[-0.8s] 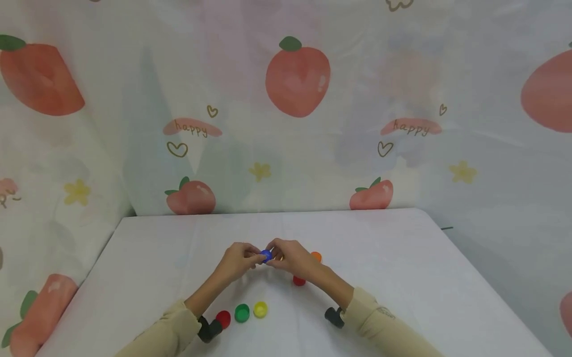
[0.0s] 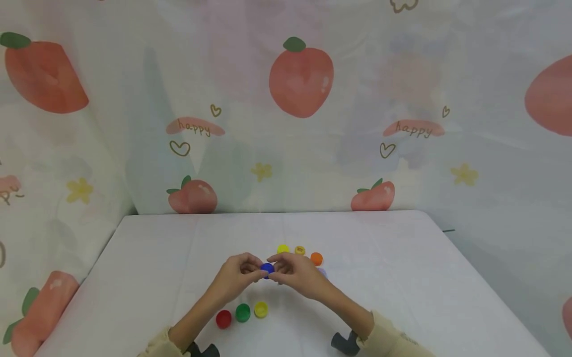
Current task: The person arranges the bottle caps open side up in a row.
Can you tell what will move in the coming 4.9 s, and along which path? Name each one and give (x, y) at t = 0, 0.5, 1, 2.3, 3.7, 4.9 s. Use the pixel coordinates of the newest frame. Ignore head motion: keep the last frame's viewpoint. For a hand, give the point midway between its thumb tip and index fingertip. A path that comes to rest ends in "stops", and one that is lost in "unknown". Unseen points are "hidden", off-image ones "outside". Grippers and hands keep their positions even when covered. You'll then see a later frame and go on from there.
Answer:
dark blue bottle cap: (267, 269) (272, 282) (274, 289) (276, 307) stops
left hand: (275, 269) (278, 278) (281, 289) (286, 303) (281, 249) (288, 243)
right hand: (279, 269) (284, 283) (285, 286) (287, 307) (306, 252) (299, 245)

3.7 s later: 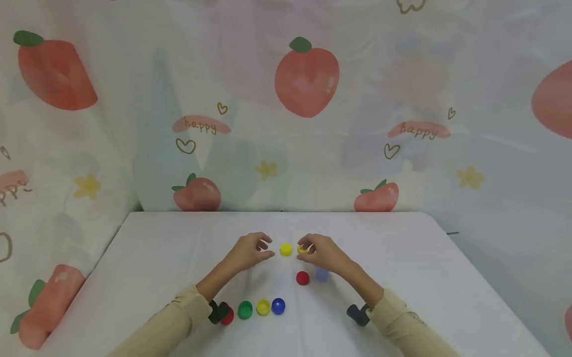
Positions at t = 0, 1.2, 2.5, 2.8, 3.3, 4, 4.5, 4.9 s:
bright yellow bottle cap: (286, 249) (286, 249) (285, 246) (288, 250) (286, 256) (292, 266) (292, 279) (293, 292)
left hand: (284, 247) (291, 242) (293, 245) (295, 248) (295, 255) (300, 265) (300, 280) (300, 293)
right hand: (309, 251) (302, 245) (298, 247) (299, 251) (298, 257) (305, 267) (306, 281) (307, 295)

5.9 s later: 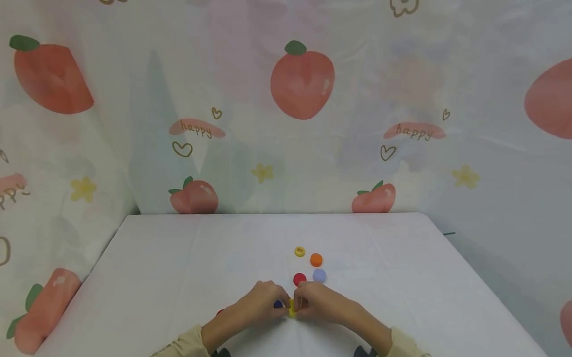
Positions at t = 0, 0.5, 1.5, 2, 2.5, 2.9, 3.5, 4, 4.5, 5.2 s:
red bottle cap: (299, 280) (299, 280) (299, 280) (299, 278) (299, 279) (298, 273) (288, 258) (296, 267) (299, 275) (304, 287)
left hand: (301, 310) (302, 301) (302, 278) (305, 279) (306, 283) (306, 275) (298, 259) (303, 267) (308, 277) (316, 288)
right hand: (306, 312) (306, 307) (314, 275) (311, 276) (311, 280) (308, 276) (298, 259) (307, 269) (313, 281) (319, 294)

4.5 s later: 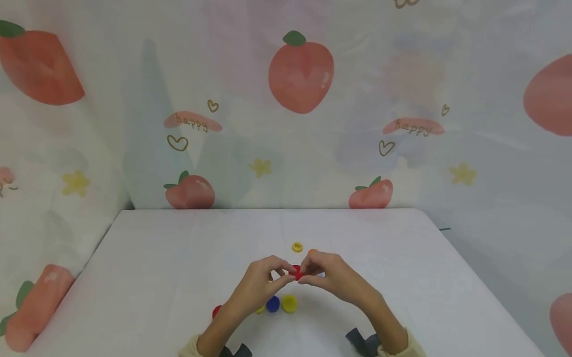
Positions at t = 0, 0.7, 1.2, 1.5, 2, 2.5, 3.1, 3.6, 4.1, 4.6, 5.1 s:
red bottle cap: (297, 272) (302, 283) (305, 288) (306, 292) (306, 299) stops
left hand: (306, 274) (314, 285) (315, 291) (313, 291) (315, 300) (316, 302) (310, 281) (298, 247) (302, 241) (303, 243) (305, 246)
right hand: (311, 278) (317, 291) (316, 288) (315, 293) (316, 299) (317, 301) (321, 289) (320, 254) (313, 243) (310, 245) (309, 248)

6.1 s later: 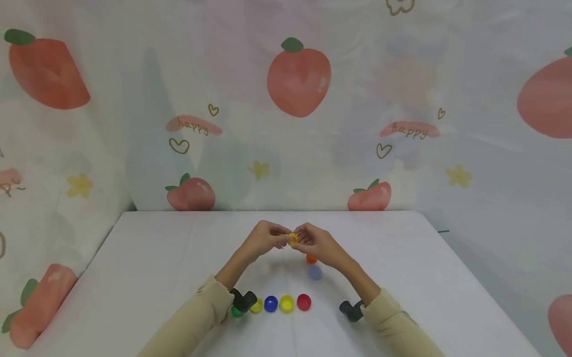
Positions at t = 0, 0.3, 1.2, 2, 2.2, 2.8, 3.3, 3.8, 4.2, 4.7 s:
small golden-yellow bottle cap: (293, 239) (293, 243) (292, 257) (304, 262) (309, 268) (316, 283) (321, 294) (318, 298) stops
left hand: (301, 235) (303, 240) (300, 258) (314, 263) (316, 266) (322, 277) (326, 291) (325, 296) (324, 286) (319, 276)
right hand: (303, 241) (305, 245) (306, 259) (318, 270) (320, 271) (325, 284) (329, 294) (327, 298) (328, 294) (332, 274)

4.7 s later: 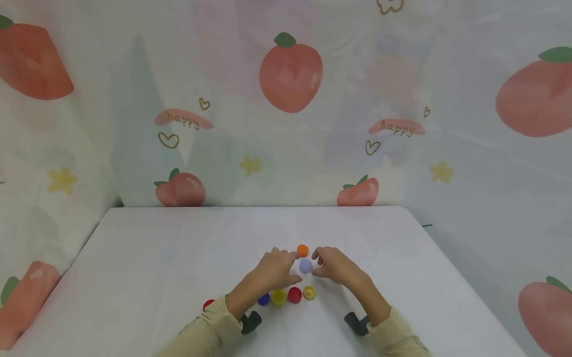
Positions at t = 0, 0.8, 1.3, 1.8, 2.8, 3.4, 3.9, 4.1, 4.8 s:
pale blue bottle cap: (306, 266) (305, 264) (305, 262) (305, 256) (312, 241) (319, 264) (321, 281) (321, 284) (323, 289)
left hand: (310, 269) (310, 269) (312, 263) (311, 252) (319, 241) (325, 263) (326, 276) (327, 279) (328, 284)
right hand: (323, 267) (316, 266) (316, 265) (314, 259) (323, 244) (330, 263) (331, 280) (334, 283) (333, 288)

